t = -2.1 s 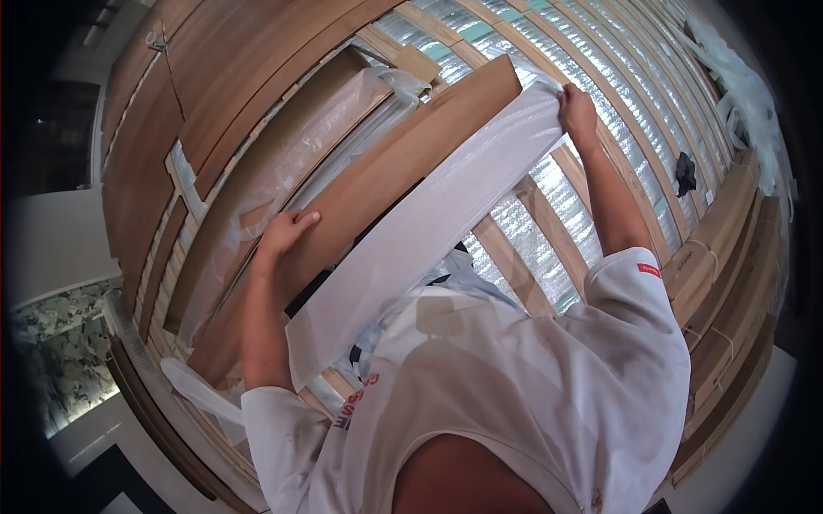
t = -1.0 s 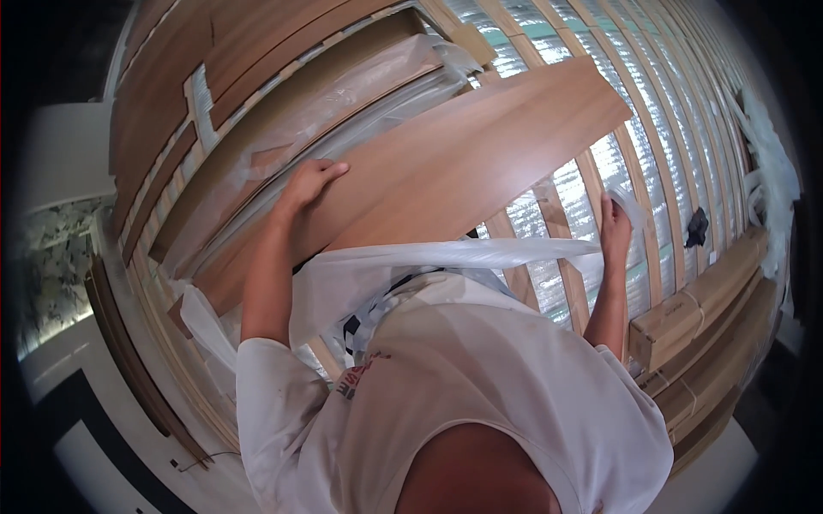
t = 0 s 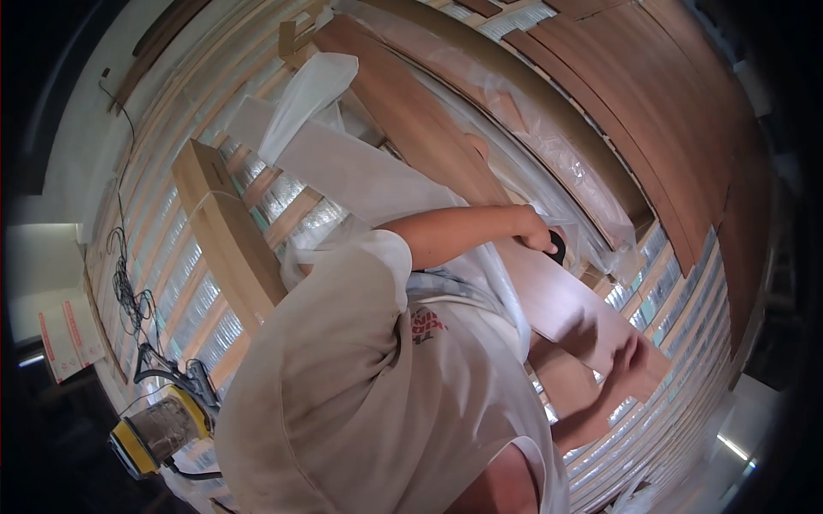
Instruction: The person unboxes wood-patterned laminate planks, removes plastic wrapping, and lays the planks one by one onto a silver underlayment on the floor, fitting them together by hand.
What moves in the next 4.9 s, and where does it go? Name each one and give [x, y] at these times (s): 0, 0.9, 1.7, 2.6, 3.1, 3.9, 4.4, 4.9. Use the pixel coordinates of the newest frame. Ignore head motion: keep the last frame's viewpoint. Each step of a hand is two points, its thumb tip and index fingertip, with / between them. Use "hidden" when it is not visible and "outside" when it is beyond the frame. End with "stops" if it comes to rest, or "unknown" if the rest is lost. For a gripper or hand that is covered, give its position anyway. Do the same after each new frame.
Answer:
bunch of wood-patterned laminate planks: [495, 238] [487, 229] [473, 214] [469, 205] [466, 219] [451, 206] [462, 229] [445, 263]
white foam wrapping strip: [469, 244] [438, 232] [344, 252] [219, 167] [206, 182] [320, 252] [342, 252] [342, 252]
left hand: [562, 254]/[546, 245] [430, 217]/[437, 211] [232, 258]/[224, 255] [303, 116]/[305, 107] [245, 73]/[243, 70] [304, 312]/[298, 312] [442, 177]/[455, 139] [394, 232]/[392, 201]
right hand: [635, 338]/[632, 335] [525, 214]/[535, 232] [528, 231]/[551, 235] [546, 247]/[555, 253] [542, 249]/[554, 253] [533, 253]/[550, 254] [497, 268]/[525, 264] [475, 308]/[501, 305]

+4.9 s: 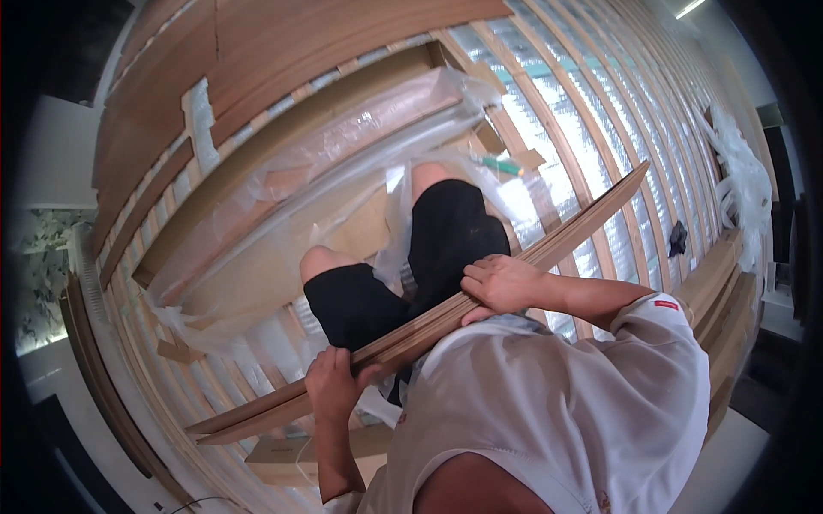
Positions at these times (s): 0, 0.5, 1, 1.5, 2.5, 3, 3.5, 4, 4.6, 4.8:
bunch of wood-patterned laminate planks: [418, 334] [446, 386] [607, 398] [662, 412] [721, 80] [689, 22] [694, 31] outside outside hidden
white foam wrapping strip: [668, 40] [668, 40] [668, 40] [668, 40] [668, 40] [668, 40] [668, 40] [668, 40] outside outside
left hand: [376, 367]/[347, 362] [376, 436]/[349, 417] [369, 498]/[367, 478] [615, 446]/[536, 436] [728, 50]/[698, 40] [684, 5]/[677, 17] [682, 10]/[687, 33] unknown
right hand: [471, 320]/[479, 287] [491, 373]/[498, 352] [515, 445]/[532, 411] [719, 332]/[696, 317] [717, 75]/[711, 98] [721, 55]/[717, 57] [702, 19]/[699, 23] unknown

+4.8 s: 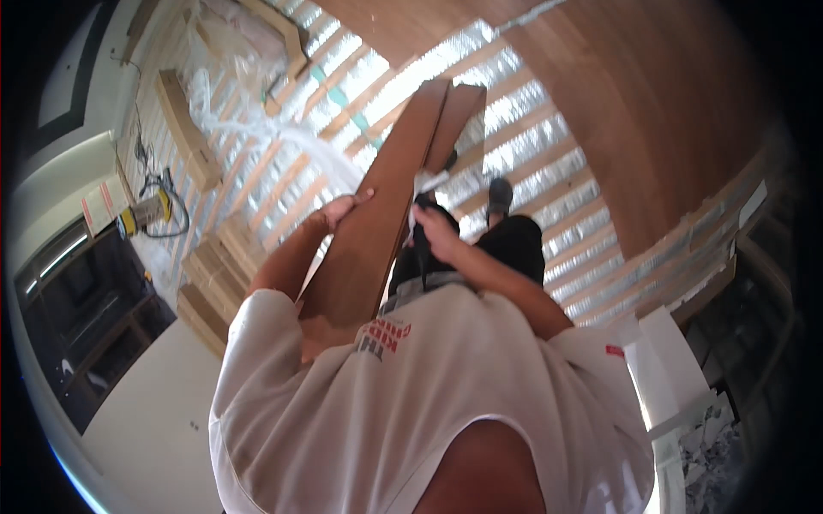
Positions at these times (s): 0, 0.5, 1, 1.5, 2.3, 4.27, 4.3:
bunch of wood-patterned laminate planks: [373, 225] [405, 276] [390, 276] [394, 317] [548, 339] [538, 170] [537, 170]
white foam wrapping strip: [419, 199] [464, 245] [453, 253] [466, 187] stops
left hand: [371, 190]/[385, 203] [375, 275]/[393, 280] [354, 300]/[370, 282] [374, 292]/[395, 287] [522, 289]/[530, 278] [531, 174]/[530, 168] [531, 174]/[529, 168]
right hand: [415, 206]/[405, 217] [491, 261]/[488, 268] [420, 316]/[416, 305] [410, 381]/[395, 385] [570, 429]/[568, 406] [616, 287]/[611, 286] [615, 287]/[610, 286]

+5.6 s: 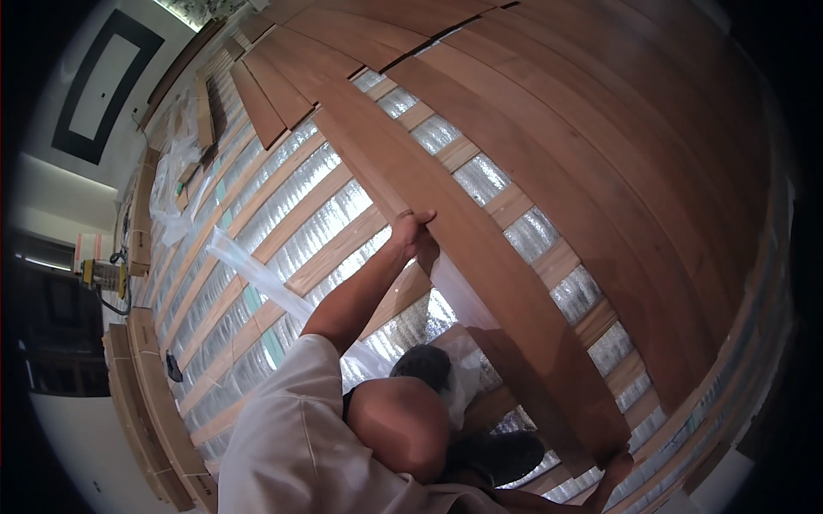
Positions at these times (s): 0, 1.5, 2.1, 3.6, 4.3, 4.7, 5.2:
bunch of wood-patterned laminate planks: [469, 244] [462, 282] [493, 253] [491, 215] stops
white foam wrapping strip: [289, 302] [289, 302] [289, 302] [296, 301] [282, 309] [261, 381] [226, 511]
left hand: [433, 210]/[436, 202] [419, 235]/[398, 220] [434, 267]/[431, 255] [326, 323]/[299, 315] [311, 333]/[310, 335] [261, 450]/[256, 444] [202, 501]/[210, 503]
right hand: [627, 443]/[618, 457] [602, 451]/[598, 459] [609, 439]/[606, 448] [650, 420]/[649, 424] [705, 368]/[702, 368] [736, 394]/[732, 397] [600, 468]/[594, 464]

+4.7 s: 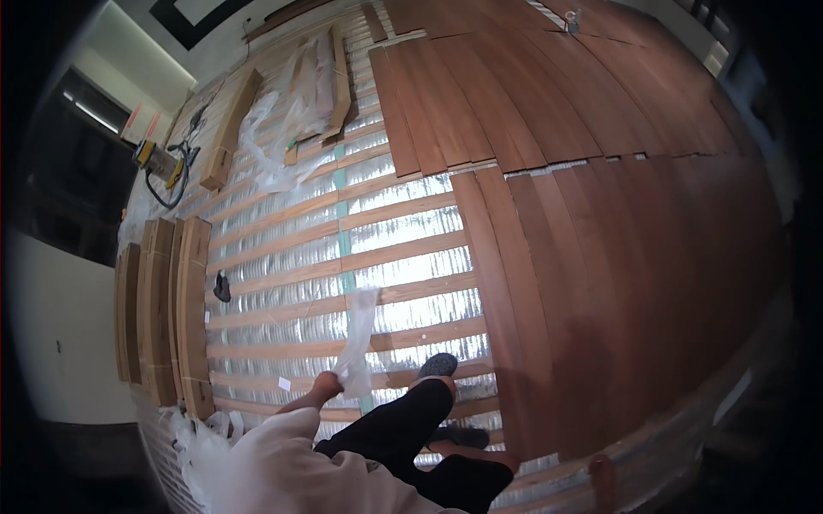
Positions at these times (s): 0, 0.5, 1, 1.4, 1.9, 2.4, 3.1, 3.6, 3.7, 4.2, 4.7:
white foam wrapping strip: [358, 347] [304, 426] [271, 346] [232, 297] [217, 243] [221, 166] [206, 156] [204, 156] [204, 156] hidden hidden
left hand: [343, 390]/[336, 385] [288, 417]/[291, 419] [255, 322]/[255, 318] [209, 282]/[212, 285] [203, 220]/[205, 220] [202, 155]/[207, 150] [195, 143]/[196, 139] [191, 134]/[194, 139] [193, 131]/[196, 134] [206, 73]/[208, 76] outside
right hand: [595, 461]/[592, 462] [528, 427]/[525, 429] [490, 286]/[492, 303] [419, 127]/[425, 137] [333, 125]/[339, 131] [328, 117]/[329, 121] [289, 137]/[284, 140] [244, 86]/[247, 92] [258, 89]/[260, 94] [260, 48]/[262, 52] [270, 55]/[270, 58]

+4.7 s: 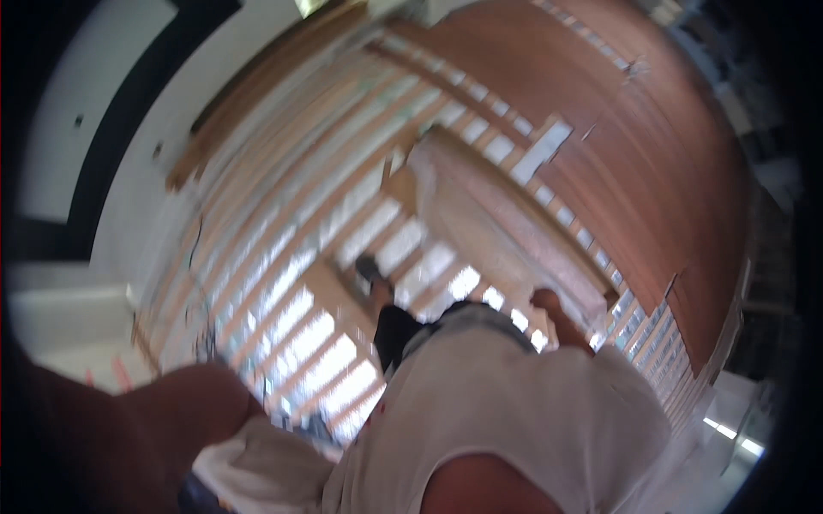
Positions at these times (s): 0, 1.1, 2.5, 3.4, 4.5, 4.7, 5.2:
wood-patterned laminate plank: [450, 87] [450, 87] [460, 105] [464, 91] [481, 96] stops
clear plastic wrapping: [495, 231] [495, 231] [494, 255] [480, 238] [474, 235] [471, 235] [464, 227]
wood-patterned laminate plank: hidden [483, 194] [483, 194] [483, 194] [483, 194] [483, 194] [463, 191]
left hand: outside/[75, 444] outside [430, 93]/[440, 86] [440, 81]/[451, 78] [418, 160]/[424, 164] [412, 160]/[420, 164] [417, 140]/[423, 142]
right hand: [532, 288]/[527, 291] [411, 155]/[408, 160] [448, 179]/[449, 187] [439, 158]/[441, 158] [418, 166]/[418, 174] [413, 160]/[418, 176] [416, 167]/[415, 178]

